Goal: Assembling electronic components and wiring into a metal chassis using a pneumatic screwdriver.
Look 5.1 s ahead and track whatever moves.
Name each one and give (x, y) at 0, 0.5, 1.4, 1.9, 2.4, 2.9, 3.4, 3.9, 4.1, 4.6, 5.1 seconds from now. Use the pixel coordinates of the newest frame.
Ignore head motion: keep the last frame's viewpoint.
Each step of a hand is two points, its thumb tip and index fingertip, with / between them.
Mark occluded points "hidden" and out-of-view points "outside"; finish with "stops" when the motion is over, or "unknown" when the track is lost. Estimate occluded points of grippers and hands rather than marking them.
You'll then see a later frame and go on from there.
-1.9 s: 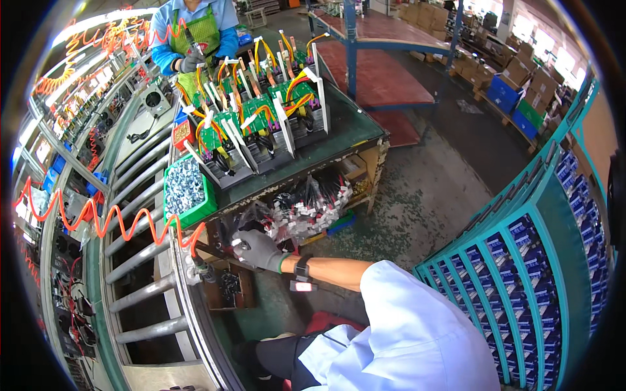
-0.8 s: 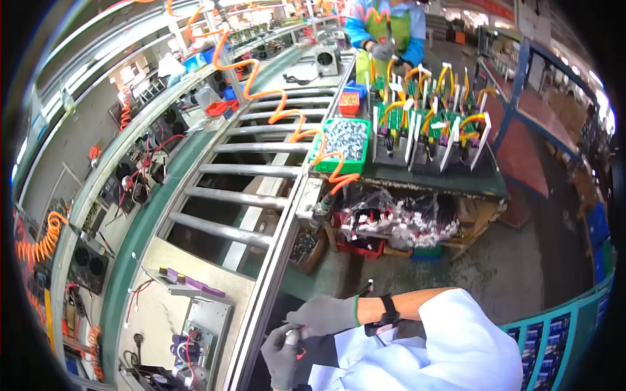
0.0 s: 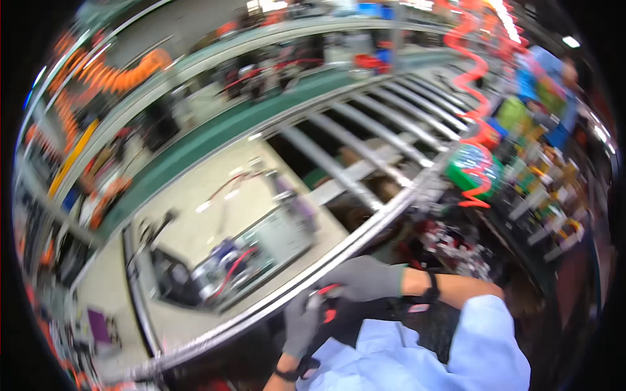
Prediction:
small black cable with white connector: (318, 296) (249, 259) (245, 242) (246, 244) (250, 248) (246, 240) hidden hidden hidden hidden hidden
left hand: (316, 296)/(321, 297) (271, 279)/(275, 276) (262, 294)/(255, 285) (264, 293)/(256, 286) (266, 292)/(259, 286) (262, 291)/(255, 283) (260, 290)/(254, 284) (255, 289)/(246, 284) (256, 289)/(246, 283) (301, 278)/(293, 270) (314, 279)/(314, 273)
right hand: (330, 296)/(328, 288) (266, 259)/(265, 254) (250, 241)/(257, 238) (246, 247)/(253, 241) (250, 248)/(253, 239) (248, 240)/(252, 233) (207, 223)/(205, 220) (283, 294)/(282, 283) (426, 253)/(425, 246) (560, 236)/(575, 239) (579, 237)/(575, 239)

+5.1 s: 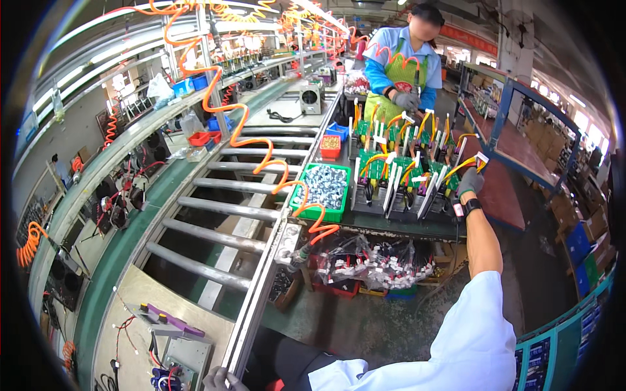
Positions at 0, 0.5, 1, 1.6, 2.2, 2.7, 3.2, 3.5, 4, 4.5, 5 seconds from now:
green circuit board assembly: (443, 191) (480, 224) (323, 363) outside (192, 380) (181, 382) outside outside hidden outside (114, 388)
left hand: (226, 374)/(222, 370) (293, 354)/(289, 343) (293, 374)/(313, 359) outside outside outside outside outside unknown
right hand: (473, 167)/(471, 170) (531, 208)/(522, 217) (354, 328)/(356, 336) (285, 376)/(259, 350) (245, 358)/(229, 354) (240, 357)/(230, 359) (237, 368)/(221, 353) outside (153, 330)/(118, 308) (136, 331)/(134, 328) (136, 278)/(135, 290)

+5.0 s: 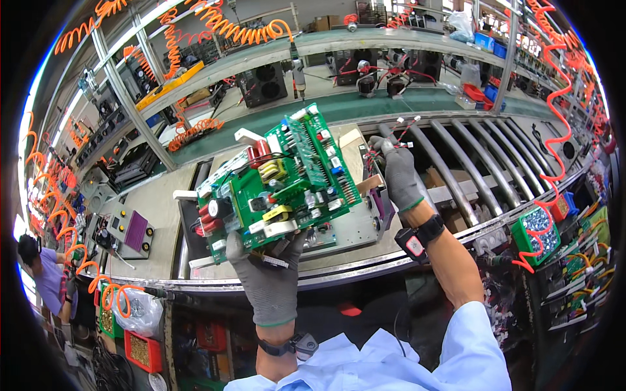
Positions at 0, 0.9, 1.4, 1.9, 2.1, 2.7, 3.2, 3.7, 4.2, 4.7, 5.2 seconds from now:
green circuit board assembly: (274, 188) (301, 192) (306, 200) (319, 195) (312, 196) (305, 204) (311, 200) (314, 200) (309, 201) (304, 206) (316, 201)
left hand: (228, 236)/(258, 215) (275, 211)/(285, 203) (288, 210)/(294, 209) (298, 206)/(304, 213) (307, 210)/(312, 223) (324, 228)/(320, 226) (286, 253)/(285, 256) (295, 252)/(295, 255) (291, 258)/(290, 263) (289, 267)/(286, 271) (284, 253)/(278, 249)
right hand: (384, 139)/(372, 146) (390, 141)/(376, 148) (393, 140)/(380, 144) (384, 146)/(402, 125) (307, 199)/(306, 145) (289, 229)/(277, 179) (290, 217)/(280, 174) (302, 208)/(277, 166) (294, 216)/(279, 177) (288, 229)/(283, 191) (419, 297)/(425, 290)

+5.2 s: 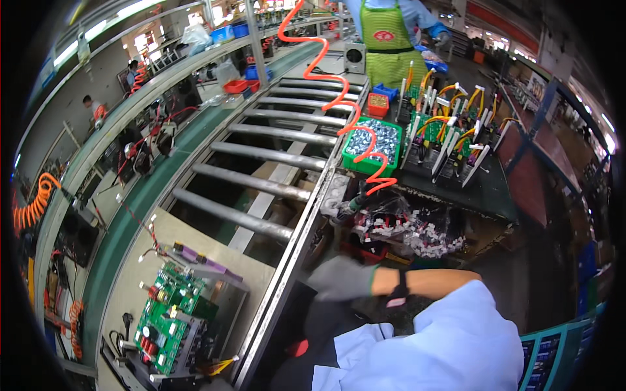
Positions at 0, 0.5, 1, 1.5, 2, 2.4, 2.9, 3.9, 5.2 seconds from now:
pneumatic screwdriver with orange hose: outside outside outside outside outside outside outside (258, 371) (248, 350)
silver bolt: hidden hidden hidden hidden hidden hidden (259, 294) (244, 331) hidden
left hand: (209, 368)/(203, 369) (205, 376)/(194, 376) (206, 375)/(204, 378) (218, 387)/(213, 387) outside outside outside (277, 376)/(274, 361) (263, 333)/(257, 326)
right hand: (324, 299)/(323, 289) (381, 149)/(377, 144) (377, 141)/(376, 136) (355, 160)/(352, 154) (310, 210)/(303, 203) (267, 301)/(261, 298) (264, 295)/(259, 289) (270, 313)/(267, 313) (226, 276)/(228, 259)

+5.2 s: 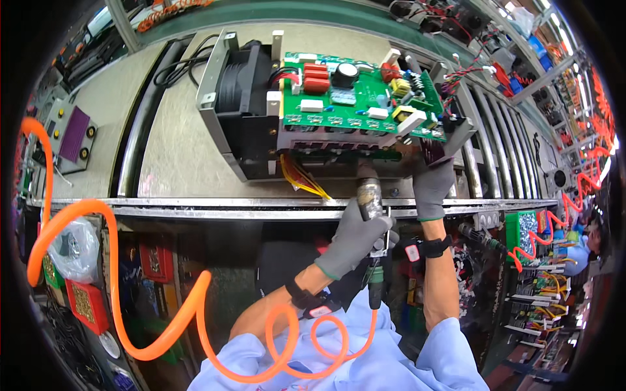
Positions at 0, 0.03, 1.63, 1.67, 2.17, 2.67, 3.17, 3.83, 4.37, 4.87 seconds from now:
pneumatic screwdriver with orange hose: (373, 217) (373, 216) (383, 217) (384, 217) (377, 224) (376, 234) (364, 237) (400, 207) (379, 207) (376, 207)
silver bolt: (394, 192) (394, 192) (394, 192) (394, 192) (394, 192) (398, 188) (387, 179) hidden hidden hidden
left hand: (389, 221)/(378, 208) (390, 220)/(379, 206) (399, 218)/(389, 213) (399, 218)/(389, 213) (390, 218)/(383, 210) (379, 231)/(377, 230) (365, 244)/(361, 236) (398, 188)/(402, 190) (382, 177)/(387, 185) (379, 172)/(382, 181)
right hand: (414, 152)/(432, 148) (414, 151)/(432, 148) (413, 153)/(432, 150) (413, 153)/(431, 150) (411, 183)/(433, 167) (400, 188)/(397, 183) (396, 178)/(387, 186) (392, 179)/(409, 161) (393, 178)/(405, 160) (392, 178)/(404, 165)

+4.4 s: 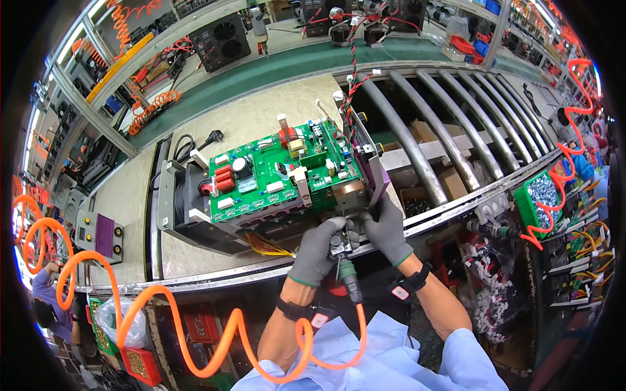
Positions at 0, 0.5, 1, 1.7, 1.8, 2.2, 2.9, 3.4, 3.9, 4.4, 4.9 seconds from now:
green circuit board assembly: (274, 174) (274, 174) (274, 174) (274, 174) (274, 174) (274, 174) (274, 174) (436, 131) hidden hidden hidden
metal chassis with fan and power cord: (274, 213) (274, 213) (274, 213) (274, 213) (274, 213) (274, 213) (274, 213) (421, 166) hidden hidden hidden
beige pallet board: (264, 181) (264, 181) (264, 181) (264, 181) (264, 181) (264, 181) (266, 179) (344, 164) hidden hidden hidden
pneumatic screwdriver with orange hose: (340, 249) (339, 249) (348, 244) (238, 344) (227, 344) (158, 302) hidden hidden hidden hidden hidden
left hand: (339, 220)/(350, 224) (337, 215)/(345, 222) (346, 214)/(353, 213) (240, 338)/(249, 338) (224, 336)/(231, 335) (153, 299)/(154, 297) (170, 302)/(178, 292) (189, 272)/(188, 264) (151, 239)/(144, 244) (146, 240)/(143, 241) (153, 238)/(149, 236)
right hand: (363, 211)/(371, 189) (363, 212)/(372, 195) (365, 210)/(372, 188) (388, 211)/(398, 185) (380, 221)/(389, 194) (204, 293)/(195, 279) (172, 271)/(176, 267) (251, 264)/(255, 257) (437, 196)/(441, 190) (435, 203)/(436, 189) (432, 202)/(433, 188)

